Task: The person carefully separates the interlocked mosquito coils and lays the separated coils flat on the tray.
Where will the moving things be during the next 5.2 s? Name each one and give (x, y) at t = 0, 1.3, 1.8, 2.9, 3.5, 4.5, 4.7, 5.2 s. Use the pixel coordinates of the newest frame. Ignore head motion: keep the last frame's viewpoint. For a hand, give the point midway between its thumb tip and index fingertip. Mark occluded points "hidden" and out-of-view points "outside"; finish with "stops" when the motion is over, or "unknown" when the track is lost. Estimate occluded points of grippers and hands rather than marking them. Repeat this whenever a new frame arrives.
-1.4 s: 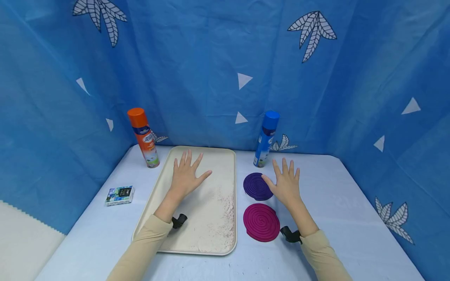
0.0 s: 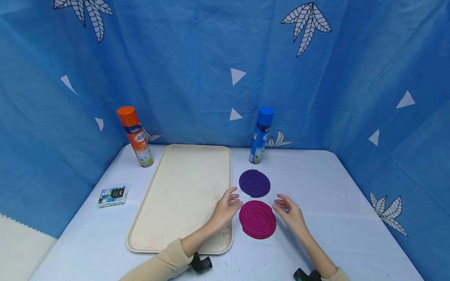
magenta spiral mosquito coil: (257, 219) (259, 218) (259, 215) (223, 162) stops
magenta spiral mosquito coil: (258, 219) (259, 219) (259, 216) (224, 163) stops
left hand: (239, 196) (246, 210) (243, 208) (204, 157) (207, 160) (203, 155) stops
right hand: (276, 201) (273, 208) (273, 202) (245, 160) stops

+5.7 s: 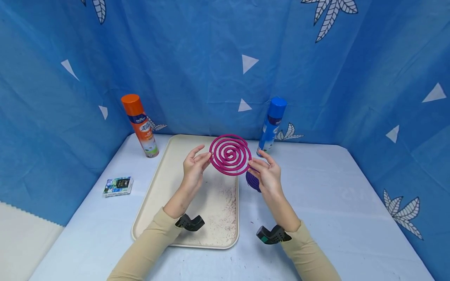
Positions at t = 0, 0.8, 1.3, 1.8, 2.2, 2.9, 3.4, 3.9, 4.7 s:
magenta spiral mosquito coil: (229, 153) (192, 150) (187, 154) (182, 155) stops
magenta spiral mosquito coil: (231, 157) (234, 157) (231, 161) (220, 159) (214, 156) stops
purple spiral mosquito coil: (255, 180) (255, 180) (255, 180) (255, 180) (255, 180) (255, 180) (255, 180) (264, 182) (251, 182)
purple spiral mosquito coil: (255, 181) (255, 181) (255, 181) (255, 181) (255, 181) (255, 181) (255, 181) (264, 183) (251, 183)
left hand: (205, 150) (174, 150) (169, 154) (166, 154) (166, 152) (180, 152) (240, 168) (254, 171) (227, 170)
right hand: (254, 156) (256, 155) (251, 158) (238, 156) (230, 153) (236, 157) (269, 167) (277, 175) (269, 173)

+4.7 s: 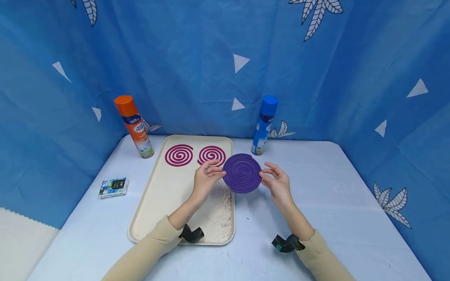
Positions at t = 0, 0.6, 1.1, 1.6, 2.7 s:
purple spiral mosquito coil: (242, 173) (231, 175) (227, 181) (192, 175) (171, 190)
purple spiral mosquito coil: (243, 173) (232, 180) (228, 183) (227, 187) (206, 188)
left hand: (222, 168) (213, 171) (208, 172) (172, 173) (149, 178)
right hand: (263, 169) (255, 174) (253, 175) (250, 178) (228, 179)

